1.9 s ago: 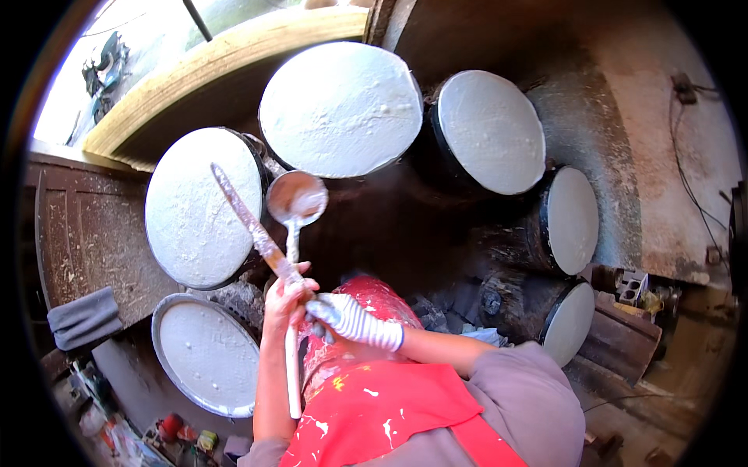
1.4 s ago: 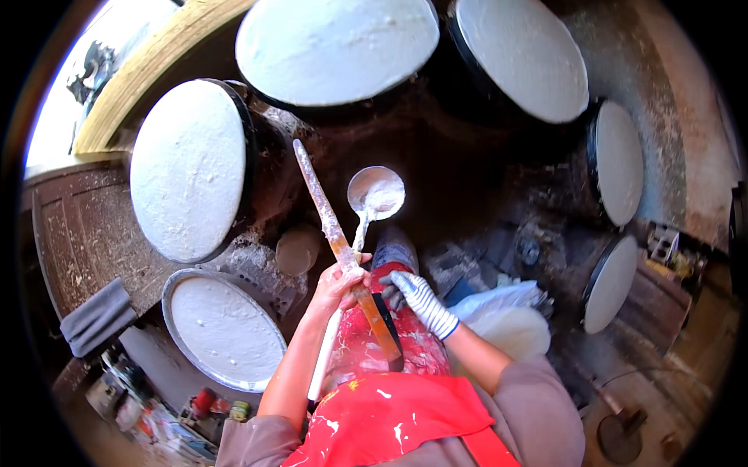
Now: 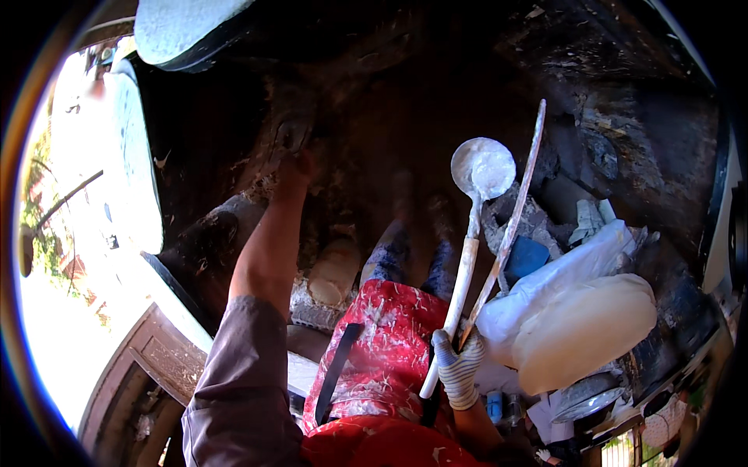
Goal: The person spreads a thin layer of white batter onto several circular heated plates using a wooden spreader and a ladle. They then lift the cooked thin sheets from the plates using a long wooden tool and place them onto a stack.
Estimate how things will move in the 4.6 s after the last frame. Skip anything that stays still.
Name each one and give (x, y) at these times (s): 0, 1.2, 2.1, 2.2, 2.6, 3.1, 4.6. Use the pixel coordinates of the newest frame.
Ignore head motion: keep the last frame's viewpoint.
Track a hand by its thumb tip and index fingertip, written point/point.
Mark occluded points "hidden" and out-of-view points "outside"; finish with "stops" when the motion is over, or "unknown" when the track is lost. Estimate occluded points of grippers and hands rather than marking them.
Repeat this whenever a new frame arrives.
metal ladle with white handle: (467, 257) (454, 261) (474, 266) (478, 262) (496, 257) (498, 258) (423, 313)
long wooden spreader stick: (512, 228) (507, 233) (523, 245) (525, 240) (531, 233) (531, 231) (504, 197)
left hand: (290, 146)/(301, 142) (278, 150)/(285, 141) (348, 111)/(357, 111) (360, 85)/(369, 86) (359, 59)/(373, 61) (355, 63)/(365, 64) (395, 302)/(462, 269)
right hand: (438, 332)/(450, 328) (419, 337)/(432, 327) (433, 344)/(445, 337) (436, 345)/(447, 337) (463, 340)/(474, 331) (471, 340)/(477, 331) (401, 444)/(427, 427)

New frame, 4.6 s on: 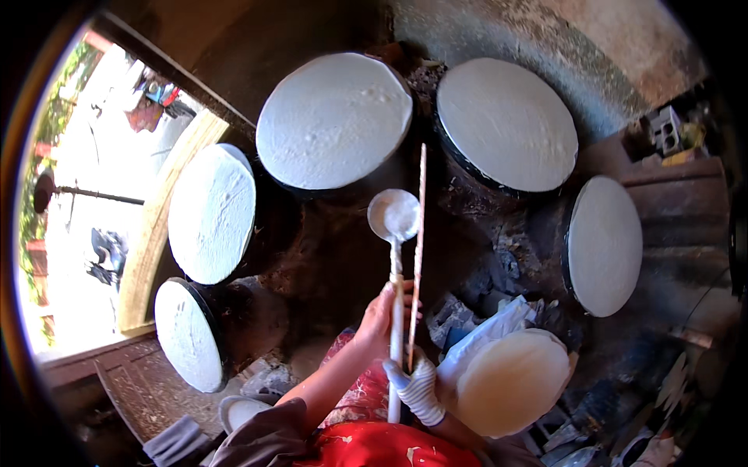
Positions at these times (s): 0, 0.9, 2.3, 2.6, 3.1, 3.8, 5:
metal ladle with white handle: (396, 292) (234, 349) (256, 361) (274, 358) (262, 361) (285, 411) (270, 415)
long wooden spreader stick: (418, 257) (212, 122) (615, 294) (474, 313) (390, 305) (281, 364) (229, 403)
thin round white crepe sheet: (212, 214) (212, 214) (559, 376) (505, 373) (465, 331) (493, 283) (493, 283)
left hand: (389, 285)/(408, 286) (227, 348)/(244, 342) (249, 359)/(266, 353) (257, 360)/(277, 353) (254, 362)/(270, 357) (272, 402)/(276, 396) (252, 414)/(255, 403)
right hand: (386, 361)/(397, 356) (227, 136)/(233, 121) (578, 394)/(585, 390) (484, 386)/(494, 383) (418, 354)/(427, 350) (318, 376)/(307, 360) (268, 392)/(248, 389)

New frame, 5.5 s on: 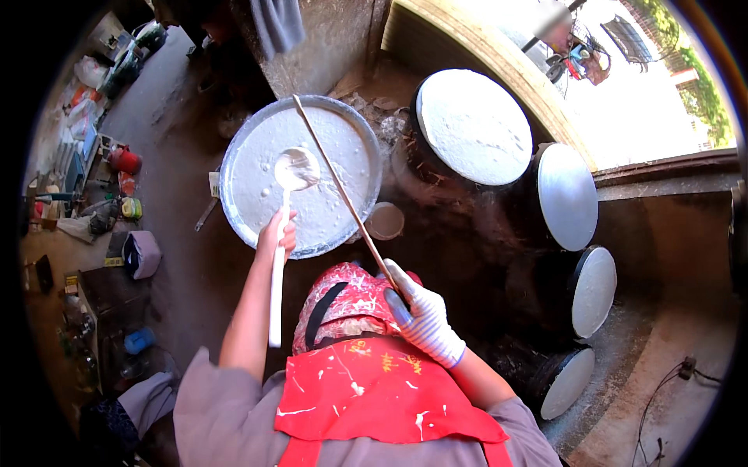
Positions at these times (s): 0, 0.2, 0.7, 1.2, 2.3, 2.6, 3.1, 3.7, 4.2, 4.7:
metal ladle with white handle: (282, 233) (286, 246) (491, 229) (568, 237) (575, 182) (569, 162) (557, 169) (538, 169) (535, 168) (528, 167)
long wooden spreader stick: (346, 198) (357, 214) (565, 266) (568, 264) (582, 210) (575, 220) (573, 206) (574, 220) (575, 217) (571, 203)
left hand: (278, 213)/(293, 217) (280, 226)/(296, 227) (504, 220)/(506, 225) (584, 233)/(581, 237) (579, 187)/(583, 183) (575, 168)/(582, 162) (563, 173)/(570, 165) (554, 168)/(552, 166) (548, 164)/(543, 164) (538, 160)/(535, 162)
right hand: (388, 295)/(391, 265) (398, 303)/(400, 272) (531, 323)/(547, 312) (540, 298)/(555, 291) (560, 213)/(563, 218) (550, 223)/(553, 228) (550, 217)/(553, 220) (553, 229)/(554, 230) (559, 237)/(557, 234) (566, 233)/(564, 230)

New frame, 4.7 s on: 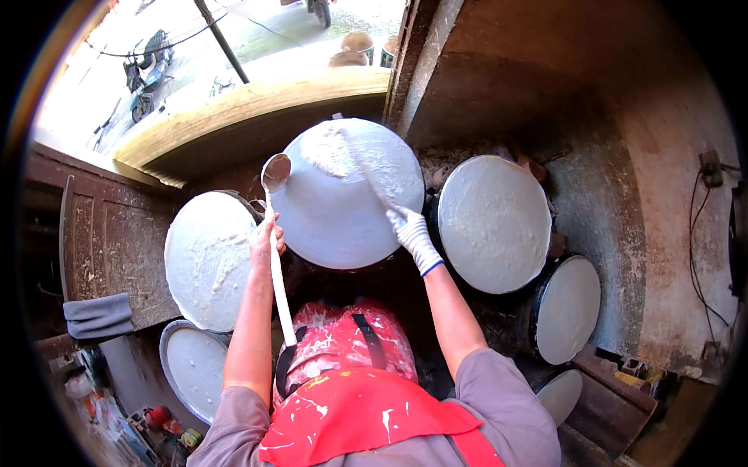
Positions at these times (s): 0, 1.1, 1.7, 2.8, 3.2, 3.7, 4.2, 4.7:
metal ladle with white handle: (272, 236) (259, 271) (257, 278) (283, 319) (251, 324) (259, 330) (281, 333) (300, 340)
long wooden spreader stick: (368, 175) (335, 209) (376, 201) (377, 258) (302, 261) (372, 267) (387, 249) (351, 283)
left hand: (271, 217)/(277, 215) (249, 254)/(260, 248) (248, 259)/(256, 255) (284, 300)/(294, 294) (244, 315)/(260, 303) (252, 320)/(267, 310) (272, 323)/(292, 314) (290, 331)/(310, 320)
right hand: (393, 214)/(393, 206) (389, 224)/(383, 218) (414, 215)/(409, 208) (394, 305)/(401, 286) (307, 286)/(308, 277) (368, 308)/(360, 310) (414, 286)/(407, 296) (393, 306)/(391, 315)

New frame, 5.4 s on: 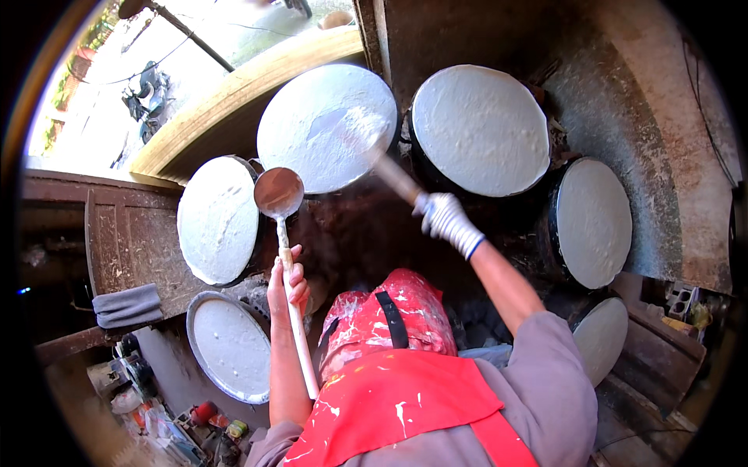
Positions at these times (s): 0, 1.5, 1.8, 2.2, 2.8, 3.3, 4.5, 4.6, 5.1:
metal ladle with white handle: (288, 269) (264, 259) (261, 265) (266, 261) (262, 196) (297, 201) (238, 200) (246, 195) (276, 182)
long wooden spreader stick: (392, 173) (363, 138) (363, 130) (369, 145) (355, 158) (336, 182) (409, 147) (406, 142) (366, 132)
left hand: (277, 259)/(297, 247) (254, 258)/(276, 242) (251, 264)/(273, 247) (252, 253)/(277, 240) (261, 169)/(273, 173) (296, 172)/(306, 181) (233, 181)/(251, 174) (241, 178)/(260, 171) (266, 171)/(292, 162)
right hand: (423, 198)/(423, 215) (371, 184)/(376, 167) (376, 176)/(379, 162) (380, 203)/(386, 188) (401, 180)/(395, 169) (346, 220)/(347, 206) (403, 207)/(416, 194) (402, 202)/(414, 190) (399, 183)/(405, 169)

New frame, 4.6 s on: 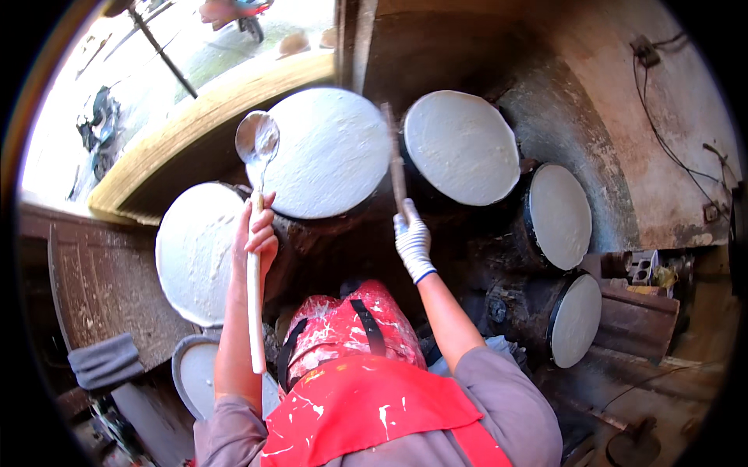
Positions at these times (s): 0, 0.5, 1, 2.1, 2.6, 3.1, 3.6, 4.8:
metal ladle with white handle: (256, 222) (287, 207) (293, 229) (322, 246) (335, 265) (272, 330) (294, 358) (273, 403)
long wooden spreader stick: (395, 163) (361, 155) (426, 82) (465, 323) (410, 279) (379, 230) (276, 331) (235, 354)
thin round white crepe sheet: (462, 147) (462, 147) (462, 147) (504, 323) (479, 292) (471, 281) hidden hidden
left hand: (247, 204)/(272, 195) (274, 196)/(302, 186) (279, 227)/(304, 213) (315, 230)/(345, 233) (317, 240)/(354, 241) (268, 325)/(276, 318) (277, 348)/(285, 350) (251, 397)/(254, 385)
right hand: (396, 219)/(404, 208) (398, 201)/(399, 189) (465, 101)/(464, 95) (493, 379)/(502, 366) (440, 316)/(447, 301) (399, 288)/(398, 286) (311, 323)/(305, 317) (301, 331)/(276, 325)

